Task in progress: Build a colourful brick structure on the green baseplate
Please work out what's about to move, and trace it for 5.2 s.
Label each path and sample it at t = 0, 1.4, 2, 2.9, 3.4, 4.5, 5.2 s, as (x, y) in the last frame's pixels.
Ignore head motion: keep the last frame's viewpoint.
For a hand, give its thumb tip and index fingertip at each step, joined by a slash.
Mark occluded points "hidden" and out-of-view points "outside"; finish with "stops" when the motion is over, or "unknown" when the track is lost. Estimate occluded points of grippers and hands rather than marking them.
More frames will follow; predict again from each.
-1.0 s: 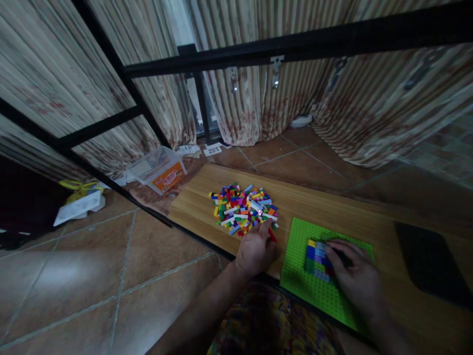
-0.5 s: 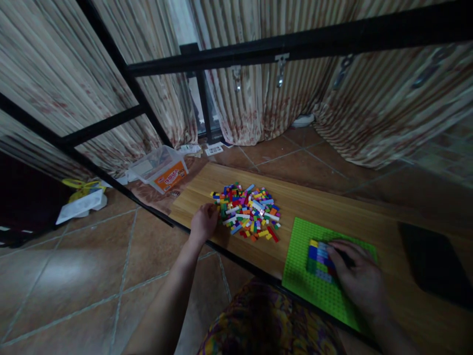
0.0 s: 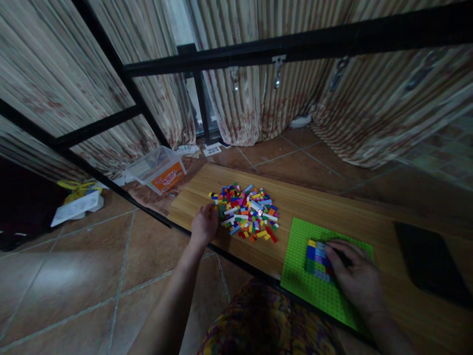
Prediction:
long dark green brick: (221, 211) (274, 249) (279, 258) (292, 257) (309, 269) (297, 276) hidden
lime green brick: hidden hidden (276, 261) (280, 262) (260, 219) hidden hidden
left hand: (217, 211)/(216, 207) (263, 244)/(263, 253) (280, 253)/(277, 259) (280, 257)/(276, 255) (268, 222)/(267, 214) (249, 206)/(260, 200) (259, 206)/(260, 207)
right hand: (328, 251)/(327, 246) (305, 254)/(300, 238) (281, 261)/(275, 254) (295, 259)/(288, 255) (316, 267)/(309, 257) (303, 269)/(293, 263) (301, 268)/(296, 273)

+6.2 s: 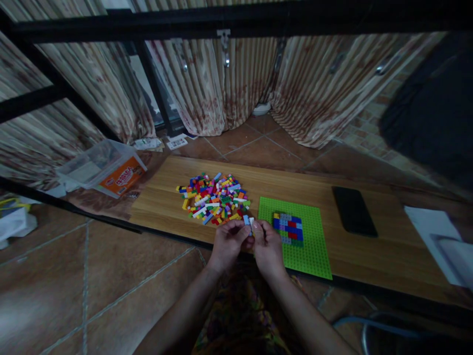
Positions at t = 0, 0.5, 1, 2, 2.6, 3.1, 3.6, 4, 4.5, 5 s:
long dark green brick: hidden hidden hidden (299, 234) (272, 214) (276, 215) (276, 217) (277, 215) hidden hidden
light blue brick: (246, 221) (236, 215) (232, 209) hidden hidden hidden hidden hidden hidden hidden
white and yellow brick piece: (252, 224) (247, 207) hidden hidden hidden hidden hidden hidden hidden hidden
left hand: (255, 227)/(251, 229) (236, 221)/(237, 221) (233, 220)/(234, 213) (272, 230)/(273, 216) (267, 230)/(270, 212) (269, 230)/(273, 211) (268, 230)/(271, 212) (269, 231)/(273, 211) (270, 238)/(278, 216) (273, 233)/(279, 217)
right hand: (253, 221)/(249, 228) (249, 207)/(246, 213) (247, 202)/(245, 202) (296, 236)/(298, 227) (273, 219)/(273, 210) (279, 221)/(278, 213) (279, 221)/(276, 214) (279, 222)/(277, 212) (301, 216)/(292, 213) (295, 219)/(287, 215)

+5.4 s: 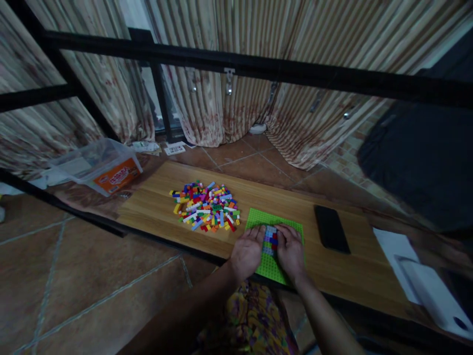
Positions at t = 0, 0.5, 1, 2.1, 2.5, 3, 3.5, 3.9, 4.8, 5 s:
lime green brick: hidden hidden (246, 218) (235, 212) (257, 223) (272, 233) (263, 225) (234, 210) hidden hidden
left hand: (256, 248)/(265, 229) (252, 246)/(259, 236) (252, 248)/(258, 242) (251, 249)/(259, 241) (251, 247)/(260, 235) (252, 243)/(259, 236) (252, 245)/(259, 237) (252, 248)/(258, 244) (252, 247)/(259, 237) (253, 247)/(259, 237)
right hand: (279, 233)/(272, 228) (278, 229)/(271, 226) (246, 216)/(243, 212) (236, 213)/(233, 212) (261, 225)/(256, 218) (275, 234)/(274, 233) (266, 225)/(264, 224) (236, 211)/(231, 210) (235, 207)/(230, 206) (235, 207)/(230, 206)

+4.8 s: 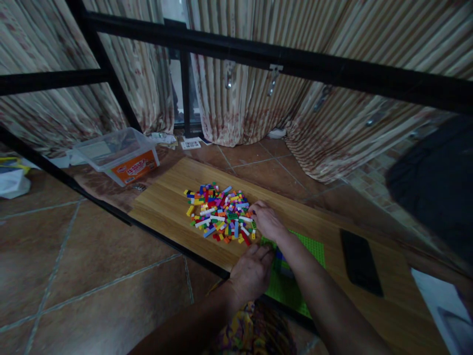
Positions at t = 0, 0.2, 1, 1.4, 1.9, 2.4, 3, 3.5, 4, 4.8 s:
small orange brick: (251, 214) (251, 214) (249, 216) (255, 233) (256, 236) (304, 258) (288, 253) (288, 254) (288, 253) hidden
right hand: (252, 216)/(246, 214) (252, 216)/(247, 214) (253, 218)/(248, 216) (261, 236)/(251, 227) (262, 238)/(252, 231) (305, 262)/(302, 256) (288, 254)/(289, 253) (290, 259)/(290, 251) (290, 258)/(289, 250) (291, 245)/(300, 240)

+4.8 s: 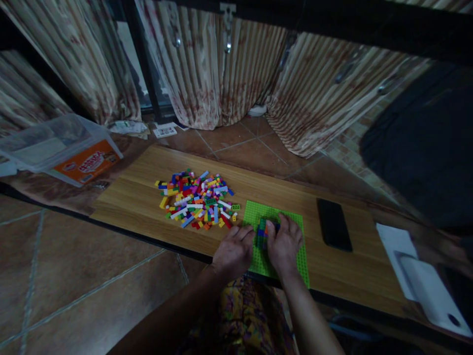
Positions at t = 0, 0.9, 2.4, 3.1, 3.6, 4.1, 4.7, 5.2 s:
small dark green brick: hidden hidden hidden (212, 202) (287, 228) (286, 226) (280, 224) (279, 225)
right hand: (270, 222)/(279, 215) (286, 217)/(282, 212) (256, 198)/(253, 194) (211, 207)/(209, 202) (291, 232)/(285, 227) (292, 228)/(286, 223) (283, 225)/(279, 226) (281, 230)/(280, 220)

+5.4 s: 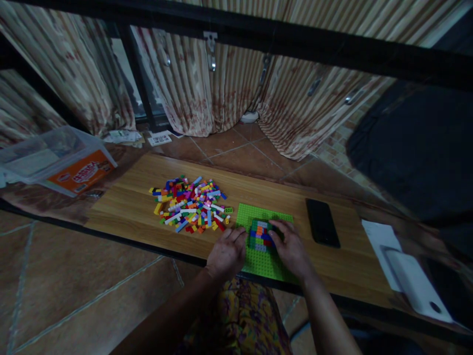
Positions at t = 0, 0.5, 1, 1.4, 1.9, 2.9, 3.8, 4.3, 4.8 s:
right hand: (271, 231)/(268, 222) (270, 231)/(267, 224) (270, 232)/(266, 224) (269, 231)/(265, 226) (280, 213)/(274, 210) (249, 202)/(247, 198) (222, 209)/(219, 205) (194, 222)/(187, 223) (212, 211)/(205, 209)

